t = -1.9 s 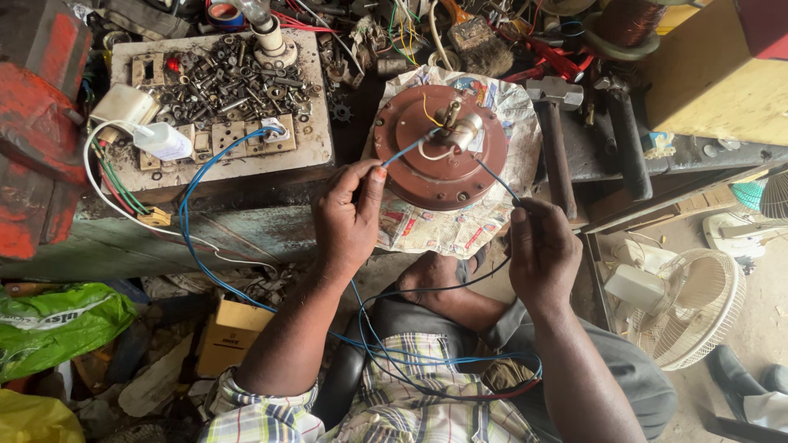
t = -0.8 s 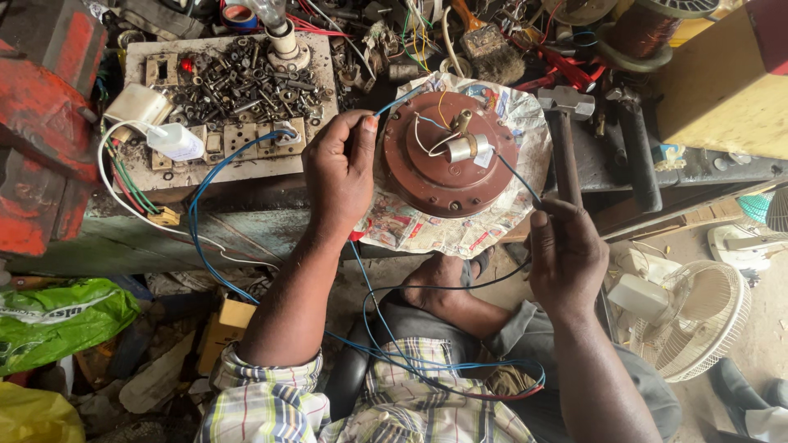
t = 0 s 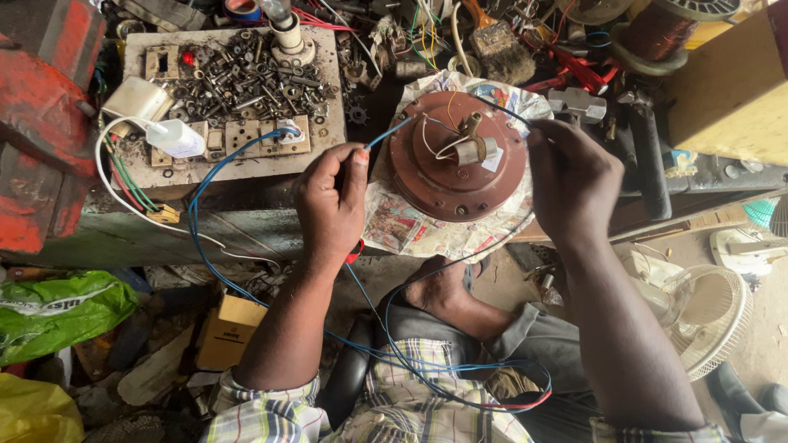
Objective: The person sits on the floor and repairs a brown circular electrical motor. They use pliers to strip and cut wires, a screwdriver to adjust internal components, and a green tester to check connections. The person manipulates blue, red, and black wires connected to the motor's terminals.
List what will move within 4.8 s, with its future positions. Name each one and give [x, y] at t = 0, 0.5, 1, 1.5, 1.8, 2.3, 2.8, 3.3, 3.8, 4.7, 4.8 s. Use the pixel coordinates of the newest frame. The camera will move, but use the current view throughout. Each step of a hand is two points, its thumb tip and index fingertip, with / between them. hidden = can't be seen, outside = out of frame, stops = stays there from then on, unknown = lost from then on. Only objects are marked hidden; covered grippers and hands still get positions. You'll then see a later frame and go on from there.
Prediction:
blue test lead wire: [382, 137] [388, 140] [389, 128] [405, 147] [435, 158] [432, 146] [401, 139] [491, 208] [471, 287] [196, 361] [256, 313]
dark blue-black test lead wire: [512, 114] [498, 96] [497, 94] [503, 98] [503, 98] [498, 102] [515, 117] [531, 254] hidden hidden hidden
left hand: [362, 151]/[362, 151] [371, 154]/[370, 153] [372, 141]/[373, 139] [386, 161]/[389, 157] [419, 172]/[418, 160] [417, 159]/[414, 151] [382, 158]/[386, 158] [476, 247]/[478, 241] [473, 281]/[464, 287] [266, 220]/[246, 201] [254, 195]/[230, 172]
right hand: [539, 136]/[540, 126] [520, 111]/[521, 104] [520, 111]/[519, 105] [525, 113]/[524, 107] [524, 115]/[523, 106] [522, 115]/[520, 110] [544, 133]/[543, 130] [528, 263]/[528, 251] [472, 303]/[481, 308] [206, 420]/[216, 405] [258, 371]/[251, 356]

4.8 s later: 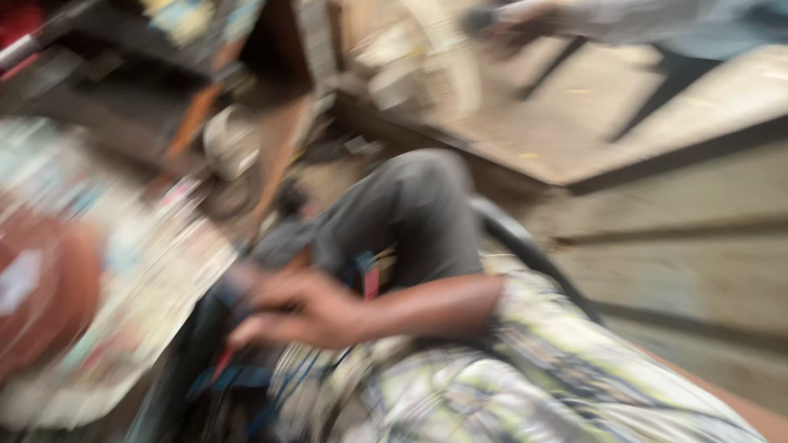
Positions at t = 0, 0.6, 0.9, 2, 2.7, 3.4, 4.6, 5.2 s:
blue test lead wire: [232, 290] [633, 252] [600, 229] [536, 215] [291, 113] [433, 85] [398, 104] [412, 121]
dark blue-black test lead wire: hidden hidden [608, 237] [551, 235] [314, 119] [447, 103] [418, 107] hidden
brown circular fan motor: [34, 293] [34, 293] [34, 293] [34, 293] [364, 80] [468, 68] [402, 76] [402, 76]
left hand: [214, 186]/[182, 172] [311, 97]/[276, 62] [446, 144]/[415, 109] [536, 252]/[526, 244] [309, 150]/[312, 148] [441, 111]/[435, 117] [409, 123]/[411, 113] [418, 135]/[413, 117]
right hand: [249, 342]/[242, 331] [601, 274]/[589, 274] [578, 269]/[565, 270] [504, 279]/[506, 267] [341, 134]/[342, 63] [486, 111]/[492, 79] [450, 112]/[452, 105] [444, 95]/[444, 98]

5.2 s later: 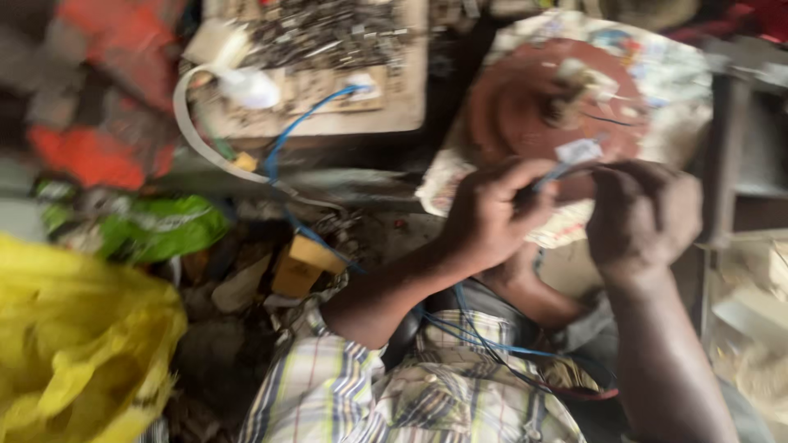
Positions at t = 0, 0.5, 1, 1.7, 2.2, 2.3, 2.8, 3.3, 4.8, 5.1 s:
blue test lead wire: [550, 177] [543, 173] [552, 167] [546, 170] [535, 170] [537, 170] [561, 180] [552, 178] [553, 170] [549, 176]
dark blue-black test lead wire: hidden hidden [568, 174] [567, 177] [555, 174] [559, 178] [585, 185] [573, 187] [570, 175] [567, 177]
left hand: [550, 194]/[553, 173] [537, 188]/[540, 172] [548, 182]/[551, 168] [543, 178]/[548, 166] [533, 178]/[538, 170] [536, 176]/[539, 166] [561, 192]/[568, 177] [554, 204]/[572, 176] [543, 184]/[555, 169] [541, 186]/[557, 172]
right hand: [599, 166]/[602, 172] [591, 167]/[595, 169] [599, 172]/[632, 164] [611, 188]/[623, 186] [588, 187]/[596, 170] [587, 185]/[598, 168] [617, 191]/[625, 172] [600, 183]/[613, 171] outside outside/[782, 1]

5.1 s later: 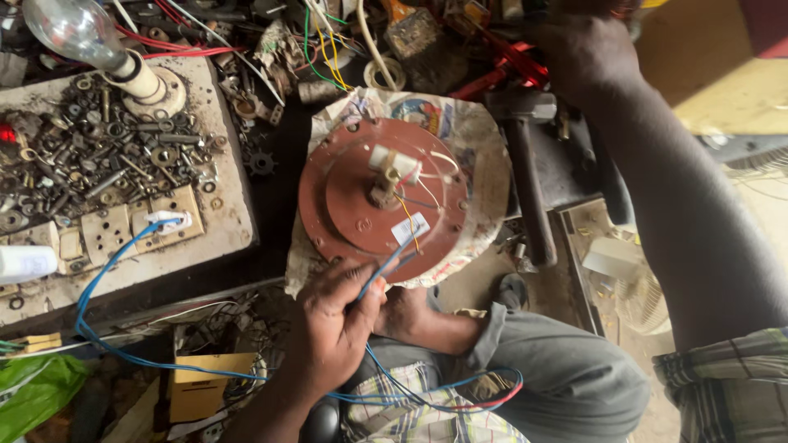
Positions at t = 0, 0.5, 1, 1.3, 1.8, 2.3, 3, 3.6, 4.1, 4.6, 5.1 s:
red-handled pliers: hidden hidden hidden [741, 153] [624, 418] [557, 379] [487, 282] [475, 284] [480, 279] [479, 279] [477, 289]
left hand: [378, 281]/[388, 261] [381, 285]/[392, 261] [386, 290]/[395, 265] [379, 289]/[390, 268] [376, 286]/[382, 265] [373, 284]/[377, 262] [370, 289]/[375, 264] [368, 288]/[376, 262] [367, 289]/[374, 265] [366, 290]/[373, 267] [361, 290]/[369, 263]
right hand: [544, 53]/[531, 40] [524, 34]/[527, 25] [556, 29]/[571, 30] [646, 234]/[648, 223] [645, 400]/[614, 363] [540, 439]/[521, 389] [497, 324]/[504, 268] [484, 317]/[485, 263] [489, 312]/[493, 258] [491, 312]/[491, 259] [488, 327]/[478, 274]

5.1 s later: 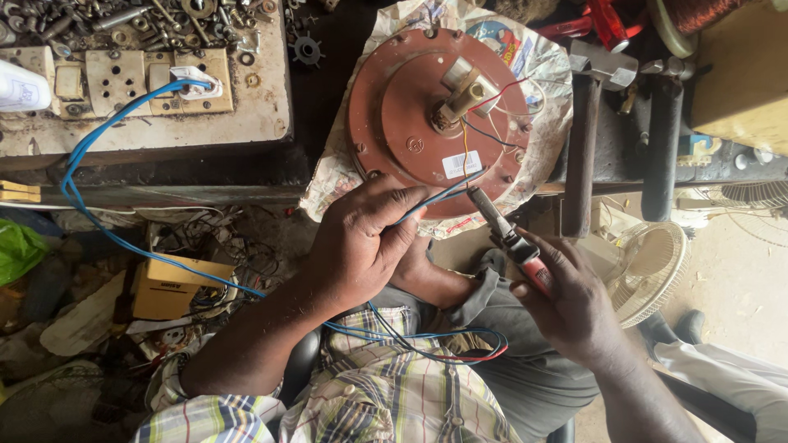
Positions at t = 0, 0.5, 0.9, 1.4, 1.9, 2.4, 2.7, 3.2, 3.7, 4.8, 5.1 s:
blue test lead wire: [440, 194] [439, 199] [433, 191] [413, 189] [409, 190] [406, 192] [405, 192] [405, 195] [411, 196] [417, 207] [404, 197]
dark blue-black test lead wire: [452, 194] [446, 199] [437, 198] [429, 193] [425, 193] [423, 194] [420, 195] [420, 194] [423, 197] [421, 209] [409, 199]
red-handled pliers: [517, 246] [502, 257] [484, 267] [516, 249] [509, 244] [509, 244] [507, 244] [507, 244] [496, 254] [448, 291] [423, 298]
left hand: [417, 213]/[435, 186] [406, 208]/[430, 186] [406, 200]/[421, 180] [396, 205]/[410, 182] [392, 208]/[408, 182] [390, 206]/[409, 183] [389, 205]/[410, 182] [391, 204]/[412, 178] [386, 205]/[410, 182] [394, 208]/[408, 194] [380, 204]/[396, 188]
right hand: [517, 286]/[523, 231] [533, 306]/[498, 269] [516, 327]/[468, 291] [530, 300]/[527, 249] [519, 297]/[525, 233] [520, 296]/[524, 231] [518, 294]/[523, 228] [516, 292]/[518, 235] [509, 301]/[496, 270] [479, 317]/[430, 328] [425, 365]/[388, 363]

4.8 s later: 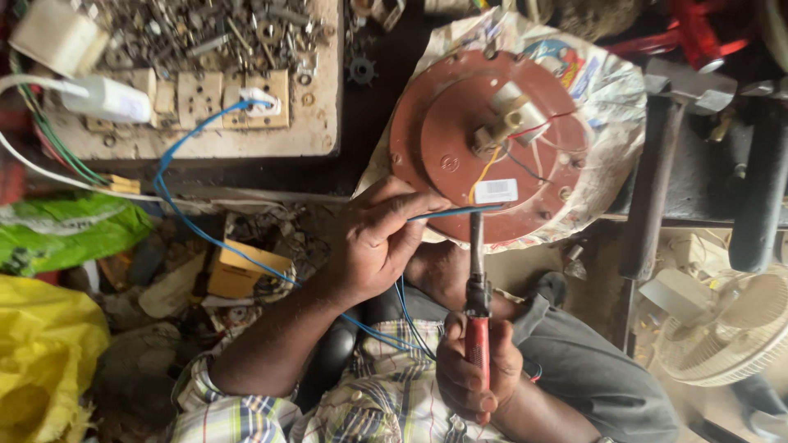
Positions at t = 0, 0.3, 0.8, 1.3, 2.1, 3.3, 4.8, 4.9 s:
blue test lead wire: [448, 212] [436, 201] [426, 209] [439, 230] [540, 96] [542, 117] [536, 131] [535, 132]
dark blue-black test lead wire: [453, 214] [442, 203] [438, 220] [429, 249] [450, 220] [450, 220] hidden hidden
red-handled pliers: [478, 299] [452, 303] [498, 311] [560, 331] [674, 296] [696, 237] [682, 166] [678, 166]
left hand: [426, 211]/[440, 199] [413, 207]/[429, 192] [408, 223]/[419, 194] [406, 266]/[422, 228] [520, 93]/[515, 85] [527, 118]/[537, 102] [511, 131]/[522, 116] [511, 129]/[521, 113]
right hand: [509, 328]/[457, 334] [450, 370]/[413, 364] [486, 361]/[465, 334] [556, 390]/[531, 345] [657, 338]/[682, 294] [685, 286]/[735, 219] [729, 207]/[742, 128] [729, 208]/[738, 131]

